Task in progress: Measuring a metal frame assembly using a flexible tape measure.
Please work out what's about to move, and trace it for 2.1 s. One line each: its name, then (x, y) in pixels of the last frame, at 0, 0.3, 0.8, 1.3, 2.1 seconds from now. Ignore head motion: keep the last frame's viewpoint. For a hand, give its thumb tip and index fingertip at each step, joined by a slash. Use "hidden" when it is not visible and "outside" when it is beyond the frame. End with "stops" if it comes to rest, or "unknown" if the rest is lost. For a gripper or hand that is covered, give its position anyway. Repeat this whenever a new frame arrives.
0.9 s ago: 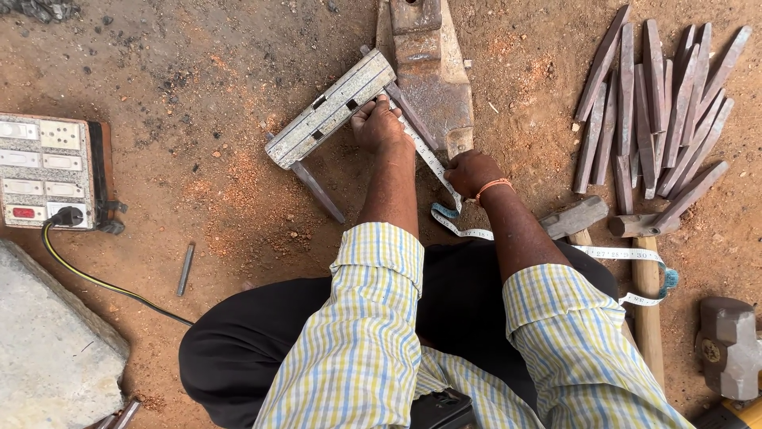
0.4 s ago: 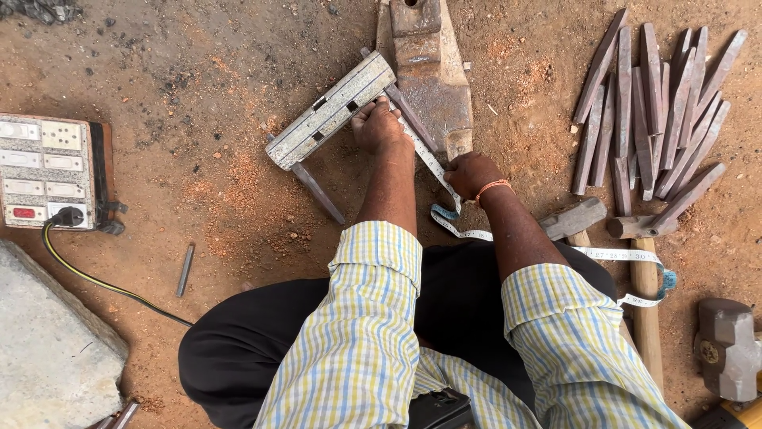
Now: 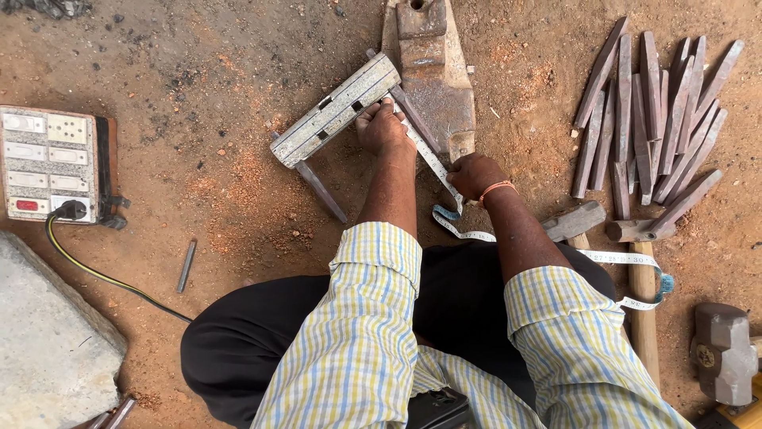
white flexible tape measure: (435, 163) (429, 147) (353, 202) (337, 268) (349, 209)
left hand: (386, 104)/(380, 108) (386, 96)/(375, 101) (290, 183)/(279, 175) (261, 259)/(248, 249) (318, 185)/(312, 177)
right hand: (449, 178)/(453, 173) (450, 161)/(448, 148) (387, 229)/(380, 222) (397, 284)/(387, 285) (367, 231)/(367, 232)

